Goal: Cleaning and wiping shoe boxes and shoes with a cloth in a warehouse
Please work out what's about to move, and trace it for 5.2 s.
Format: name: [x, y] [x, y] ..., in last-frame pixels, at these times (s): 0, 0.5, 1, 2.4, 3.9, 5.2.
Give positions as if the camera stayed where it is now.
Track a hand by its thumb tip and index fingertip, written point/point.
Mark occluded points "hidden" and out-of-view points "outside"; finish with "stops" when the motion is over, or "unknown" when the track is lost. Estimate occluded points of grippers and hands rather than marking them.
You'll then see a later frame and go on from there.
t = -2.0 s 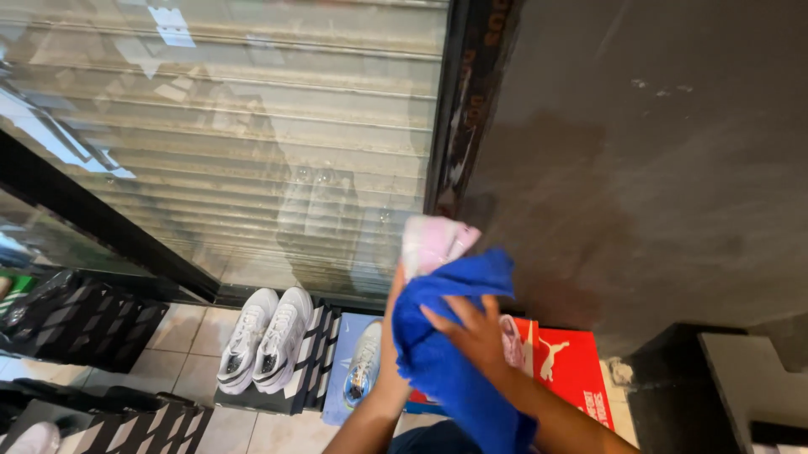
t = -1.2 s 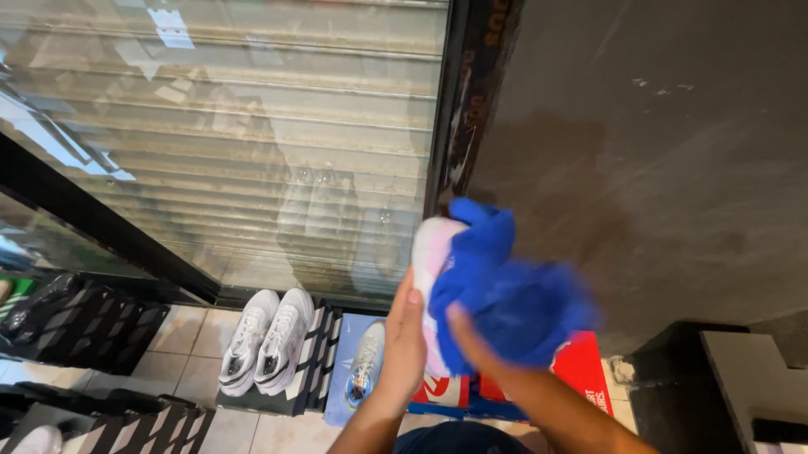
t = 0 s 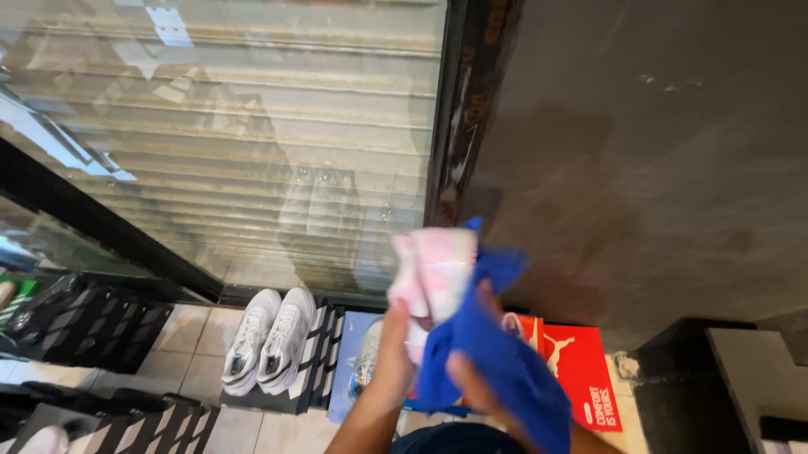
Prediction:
pink and white sneaker: [432, 284] [431, 335] [397, 286] [413, 301] [660, 380] [738, 407]
blue cloth: [490, 349] [487, 323] [436, 323] [465, 385] outside [497, 399]
red Nike shoe box: [406, 395] [406, 395] [406, 395] [406, 395] [406, 395] [429, 357]
left hand: [395, 305]/[423, 302] [400, 309]/[428, 295] [383, 300]/[380, 270] [389, 288]/[404, 255] [661, 385]/[661, 352] [410, 380]/[404, 368]
right hand: [487, 363]/[482, 347] [453, 307]/[472, 266] [397, 315]/[423, 263] [412, 350]/[466, 302] [623, 436]/[605, 448] [479, 396]/[495, 402]

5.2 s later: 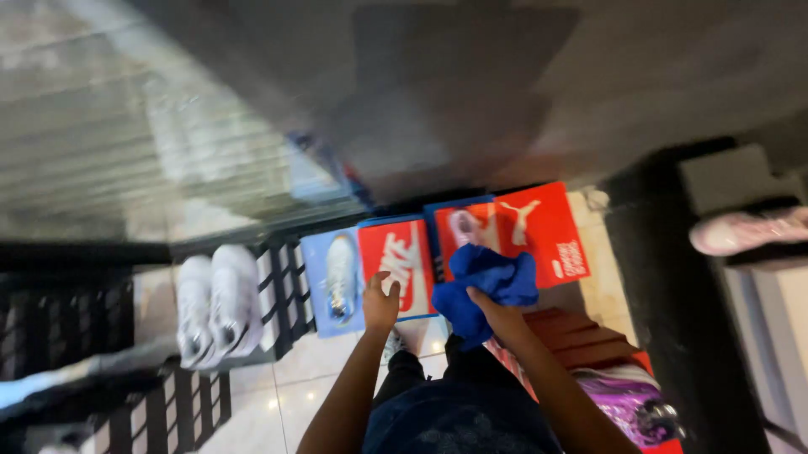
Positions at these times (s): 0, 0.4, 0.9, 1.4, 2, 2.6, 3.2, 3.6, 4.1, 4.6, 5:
blue cloth: [484, 286] [440, 284] [431, 274] [386, 285] [282, 435] [272, 404] [255, 398] [279, 388] [257, 384] [245, 396] [270, 390]
red Nike shoe box: [395, 267] [403, 268] [400, 270] [385, 347] [300, 433] outside [314, 442] [301, 435] [281, 426] [274, 430] [251, 436]
left hand: [400, 283]/[392, 273] [384, 289]/[366, 285] [377, 296]/[368, 294] [360, 381]/[331, 346] outside outside outside outside outside outside outside
right hand: [462, 289]/[484, 288] [427, 289]/[443, 278] [423, 283]/[443, 256] [389, 357]/[375, 321] [282, 439]/[271, 413] [241, 418]/[270, 415] [260, 415]/[246, 373] [256, 412]/[244, 382] [236, 429]/[222, 401] [232, 446]/[217, 423] [269, 428]/[259, 407]

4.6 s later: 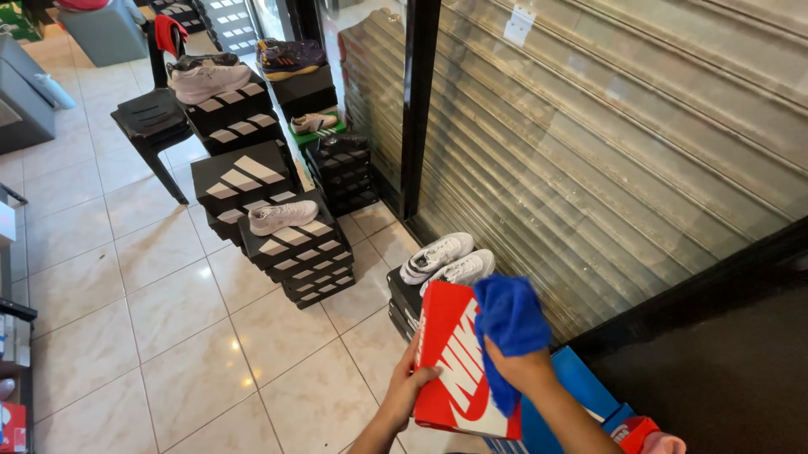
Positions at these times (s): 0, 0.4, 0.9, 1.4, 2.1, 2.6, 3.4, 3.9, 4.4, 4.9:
blue cloth: [511, 325] [509, 340] [501, 371] [482, 349] [493, 349] [495, 338] [431, 318] [453, 344] [474, 322] [482, 316]
red Nike shoe box: [466, 359] [452, 344] [430, 319] [471, 351] [496, 361] [481, 369] [489, 372] [525, 338] [512, 365] [541, 326]
left hand: [433, 371]/[421, 329] [423, 365]/[407, 328] [406, 345]/[390, 311] [439, 366]/[429, 324] [449, 368]/[457, 338] [510, 393]/[523, 342] [424, 305]/[421, 286] [453, 360]/[449, 327] [503, 370]/[510, 328] [493, 369]/[475, 328]
right hand: [479, 337]/[483, 316] [490, 356]/[493, 339] [492, 363]/[485, 355] [480, 359]/[491, 338] [547, 366]/[524, 359] [524, 380]/[524, 350] [532, 382]/[522, 354] [542, 375]/[535, 351] [541, 375]/[544, 347] [557, 356]/[571, 351]

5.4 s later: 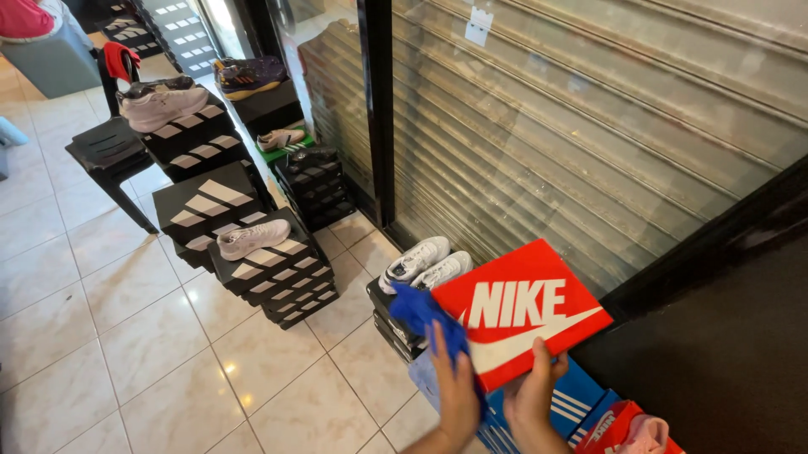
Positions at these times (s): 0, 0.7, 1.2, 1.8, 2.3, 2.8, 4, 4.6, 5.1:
blue cloth: [436, 330] [428, 308] [417, 318] [462, 315] [501, 378] [489, 375] [548, 405] [561, 399] [559, 390]
red Nike shoe box: [518, 314] [482, 366] [491, 384] [489, 389] [485, 381] [480, 372] [509, 395] [525, 389] [530, 380]
left hand: [463, 355]/[438, 325] [433, 299]/[433, 270] [437, 297]/[446, 304] [503, 334]/[506, 310] [437, 337]/[429, 310] [434, 348]/[429, 328] [472, 361]/[466, 339] [506, 359]/[499, 346] [519, 351]/[507, 343]
right hand: [540, 344]/[553, 340] [526, 378]/[526, 353] [542, 388]/[531, 372] [535, 392]/[529, 372] unknown

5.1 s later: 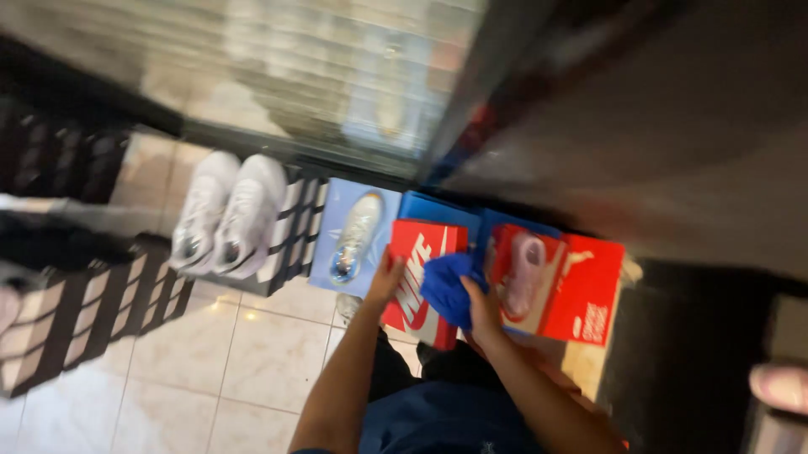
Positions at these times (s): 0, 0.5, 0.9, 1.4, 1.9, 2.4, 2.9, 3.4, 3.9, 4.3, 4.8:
blue cloth: [452, 288] [380, 281] [373, 267] [376, 259] [383, 245] [478, 316] [441, 302] [428, 307] [408, 314] [317, 326] [382, 385]
red Nike shoe box: [425, 281] [396, 271] [394, 265] [393, 269] [400, 267] [415, 269] [421, 255] [394, 253] [351, 280] [360, 298] [410, 343]
left hand: [401, 258]/[390, 247] [359, 274]/[362, 255] [356, 275]/[355, 259] [358, 277]/[357, 263] [368, 272]/[365, 260] [380, 265]/[380, 243] [405, 274]/[382, 266] [375, 286]/[361, 272] [325, 317]/[306, 278] [311, 339]/[311, 285] [359, 357]/[367, 307]
right hand: [458, 276]/[472, 266] [374, 277]/[386, 250] [358, 293]/[367, 256] [382, 271]/[376, 240] [381, 260]/[376, 233] [501, 303]/[494, 287] [458, 285]/[463, 258] [437, 285]/[434, 266] [434, 290]/[426, 266] [335, 334]/[320, 305] [395, 390]/[396, 362]

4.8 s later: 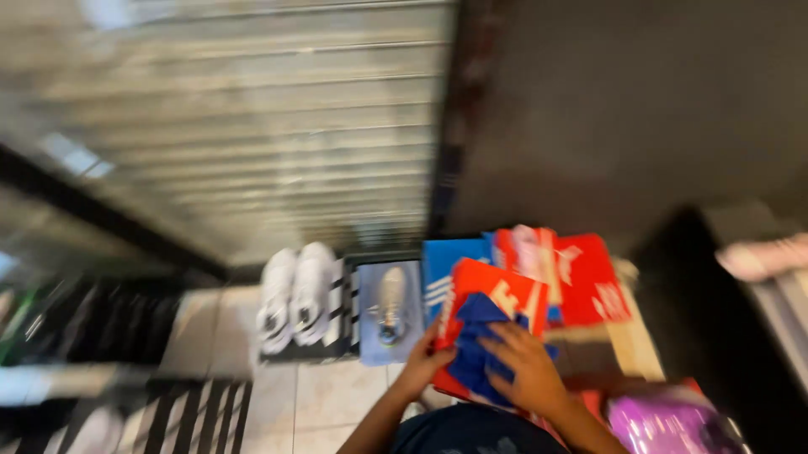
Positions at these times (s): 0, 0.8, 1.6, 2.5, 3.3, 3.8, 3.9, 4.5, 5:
pink and white sneaker: [770, 256] [770, 256] outside outside outside outside outside outside outside
blue cloth: [486, 347] [670, 423] [764, 393] outside [757, 401] [768, 346] [777, 332] [790, 307] [803, 308]
red Nike shoe box: [492, 330] [661, 353] [770, 342] outside [792, 353] [785, 281] [783, 261] outside outside
left hand: [455, 355]/[447, 315] [636, 338]/[628, 306] outside outside outside [743, 249]/[736, 234] [739, 236]/[727, 221] outside/[807, 190] outside
right hand: [495, 368]/[488, 336] [686, 417]/[663, 403] [778, 388]/[754, 384] outside [773, 395]/[766, 400] [793, 329]/[777, 346] [807, 312]/[794, 335] [800, 287]/outside outside

